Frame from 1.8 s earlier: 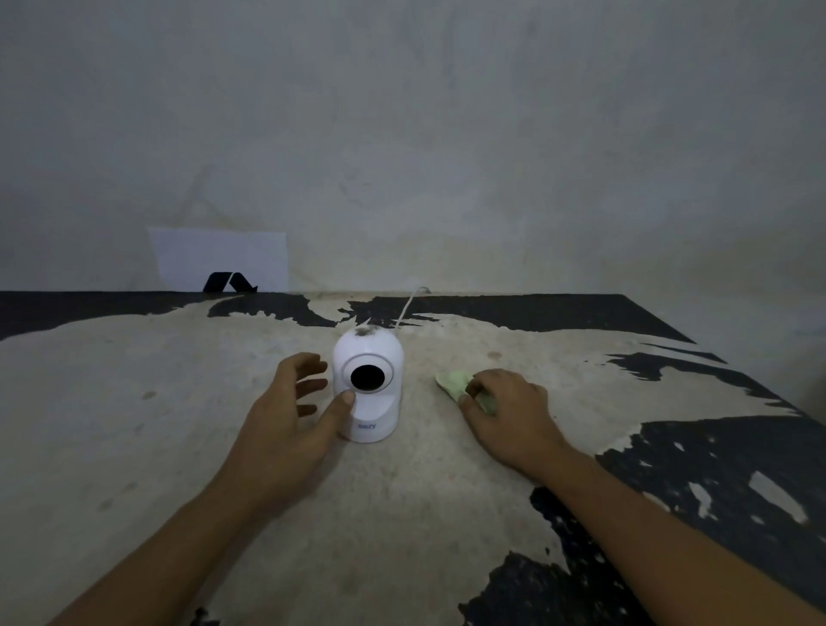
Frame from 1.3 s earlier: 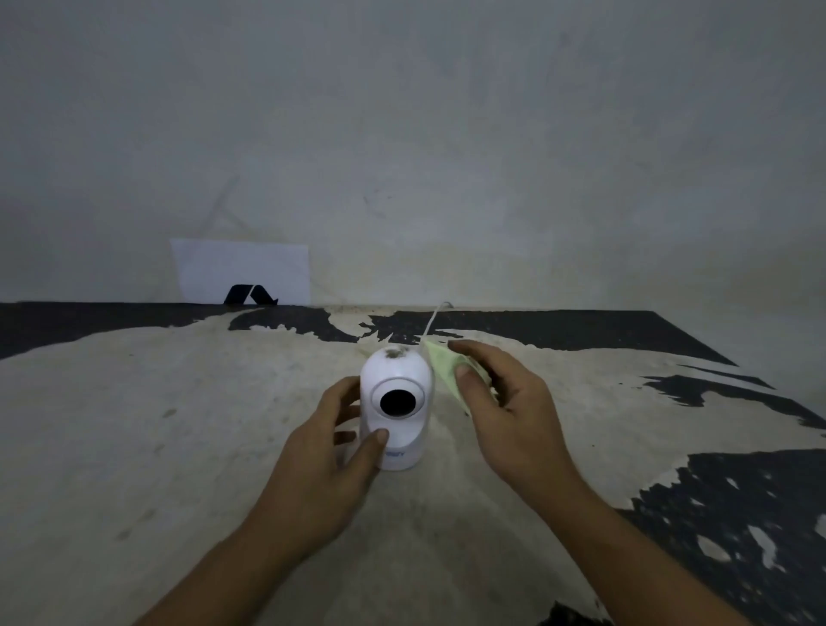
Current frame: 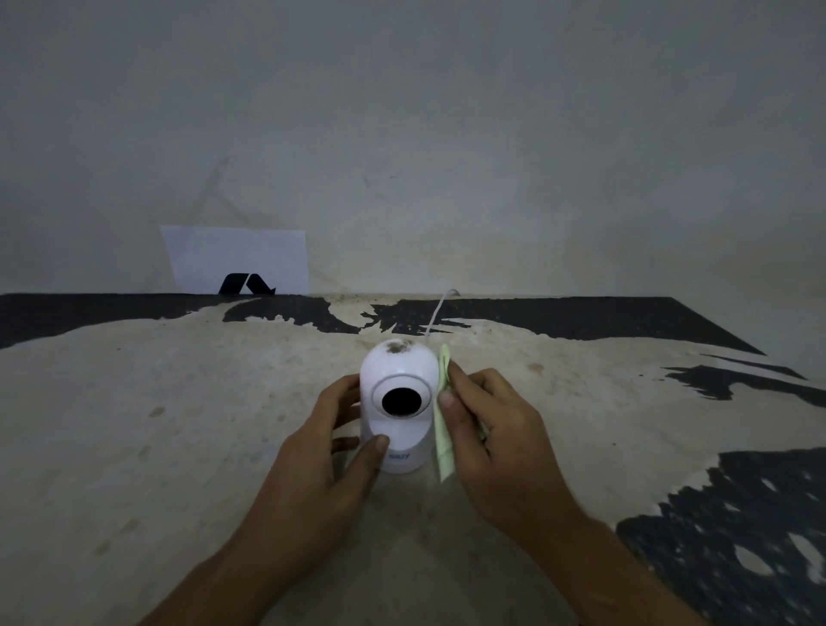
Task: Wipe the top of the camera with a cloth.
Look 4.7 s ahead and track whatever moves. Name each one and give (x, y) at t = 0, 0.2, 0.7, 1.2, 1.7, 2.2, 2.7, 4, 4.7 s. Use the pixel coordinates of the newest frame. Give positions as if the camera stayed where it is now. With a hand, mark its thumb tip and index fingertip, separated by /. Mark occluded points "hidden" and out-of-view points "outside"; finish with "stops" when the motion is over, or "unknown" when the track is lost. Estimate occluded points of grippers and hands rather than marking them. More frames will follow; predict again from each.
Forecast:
light green cloth: (445, 413) (455, 420) (463, 421) (455, 426) (443, 398) (450, 406) (457, 423) (454, 358) (456, 353)
right hand: (444, 399)/(433, 373) (454, 395)/(440, 369) (451, 397)/(446, 373) (448, 397)/(443, 366) (447, 401)/(439, 347) (450, 403)/(439, 355) (454, 401)/(441, 362) (460, 383)/(433, 345) (459, 368)/(435, 340)

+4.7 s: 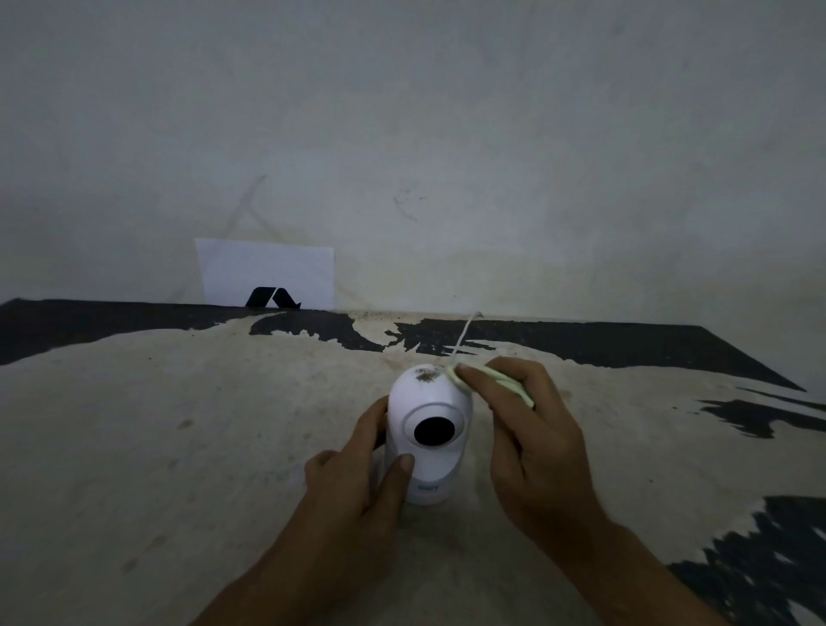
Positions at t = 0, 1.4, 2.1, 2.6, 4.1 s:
light green cloth: (493, 379) (481, 375) (484, 385) (486, 393) (497, 487)
right hand: (498, 396)/(471, 365) (502, 395)/(467, 363) (485, 405)/(450, 372) (501, 409)/(483, 372) (476, 451)/(470, 449)

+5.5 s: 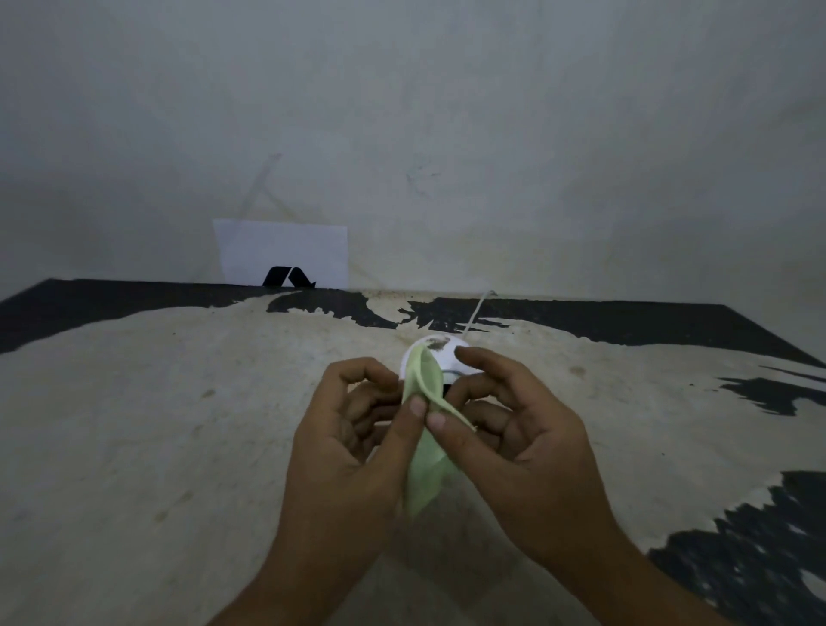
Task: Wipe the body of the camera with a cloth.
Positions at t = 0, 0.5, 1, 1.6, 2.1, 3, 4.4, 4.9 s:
light green cloth: (426, 419) (402, 396) (415, 378) (429, 379) (409, 351) (391, 360) (438, 376) (448, 342)
left hand: (425, 410)/(413, 388) (416, 383)/(412, 361) (428, 375)/(432, 340) (411, 384)/(426, 346) (403, 373)/(411, 338) (390, 396)/(405, 359) (444, 409)/(445, 383) (437, 370)/(433, 344)
right hand: (433, 426)/(443, 359) (460, 399)/(442, 371) (460, 404)/(472, 342) (427, 438)/(464, 348) (423, 441)/(466, 338) (421, 444)/(466, 351) (425, 434)/(447, 352) (417, 445)/(461, 353)

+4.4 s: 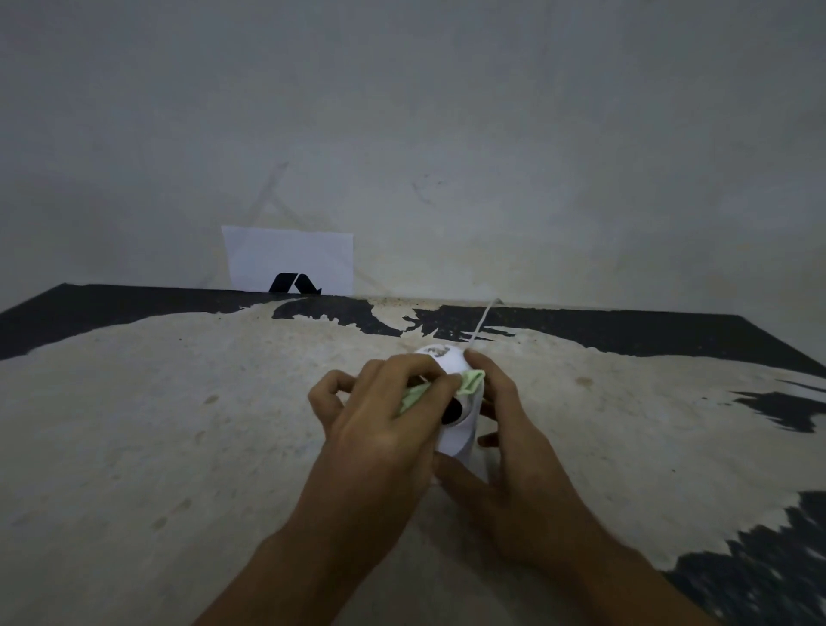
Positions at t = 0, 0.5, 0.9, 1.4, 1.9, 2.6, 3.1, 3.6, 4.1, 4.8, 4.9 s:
light green cloth: (439, 387) (448, 352) (461, 356) (410, 346) (457, 367) (404, 376) (369, 383) (410, 401) (428, 410) (464, 470) (439, 447)
left hand: (443, 421)/(445, 394) (437, 381)/(434, 354) (439, 369)/(446, 350) (410, 348)/(421, 332) (428, 375)/(449, 362) (417, 336)/(428, 334) (385, 374)/(391, 361) (399, 430)/(403, 410) (412, 435)/(418, 418) (445, 481)/(440, 461) (438, 472)/(425, 449)
right hand: (425, 446)/(449, 361) (416, 456)/(463, 363) (421, 454)/(475, 366) (423, 455)/(464, 358) (420, 458)/(467, 371) (418, 456)/(467, 365) (418, 458)/(466, 367) (425, 470)/(467, 369) (425, 471)/(467, 369) (453, 496)/(471, 369) (462, 491)/(469, 366)

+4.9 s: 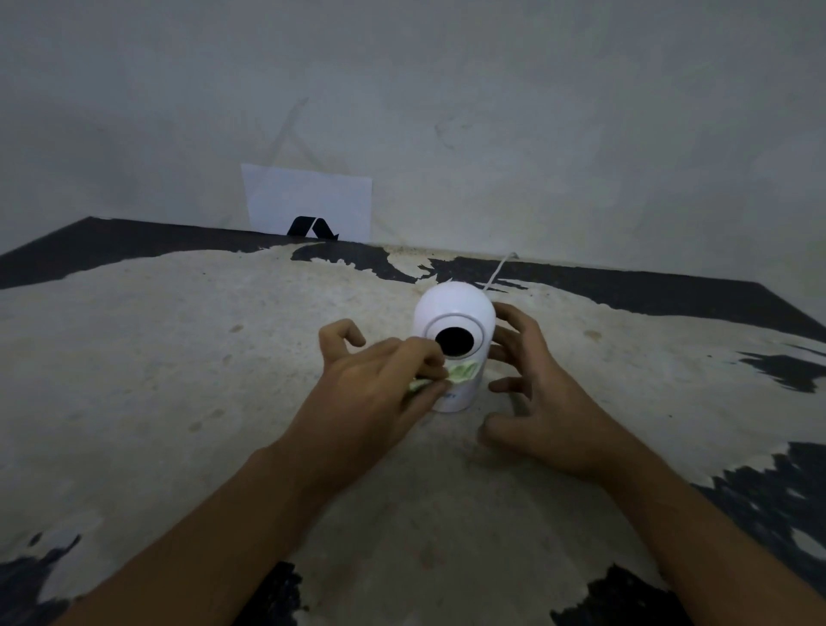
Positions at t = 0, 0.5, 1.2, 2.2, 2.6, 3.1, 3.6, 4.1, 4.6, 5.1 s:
light green cloth: (452, 374) (386, 343) (433, 374) (391, 330) (407, 385) (437, 364) (442, 370) (402, 382) (403, 312) (388, 332)
left hand: (449, 396)/(439, 376) (398, 341)/(365, 318) (446, 383)/(429, 344) (389, 328)/(346, 296) (406, 360)/(412, 334) (431, 358)/(437, 339) (433, 389)/(442, 374) (398, 358)/(409, 345) (396, 293)/(408, 276) (381, 314)/(401, 298)
right hand: (470, 417)/(485, 303) (471, 361)/(485, 304) (474, 360)/(486, 303) stops

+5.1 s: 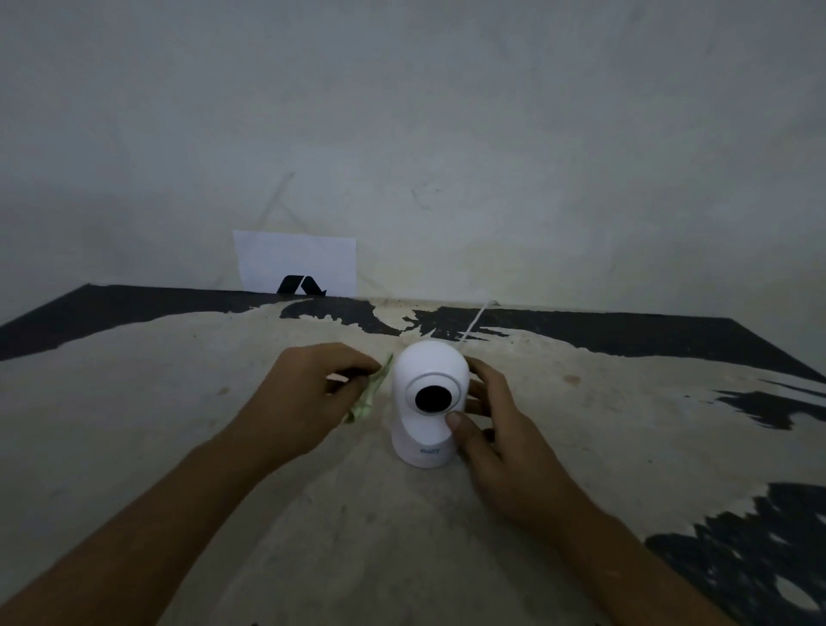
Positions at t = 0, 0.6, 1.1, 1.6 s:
light green cloth: (368, 391) (438, 447) (632, 485) (575, 435)
left hand: (361, 374)/(379, 358) (430, 430)/(453, 415) (581, 468)/(612, 453) (554, 442)/(546, 404)
right hand: (447, 411)/(457, 354) (497, 426)/(484, 393) (638, 477)/(646, 467) (590, 418)/(584, 399)

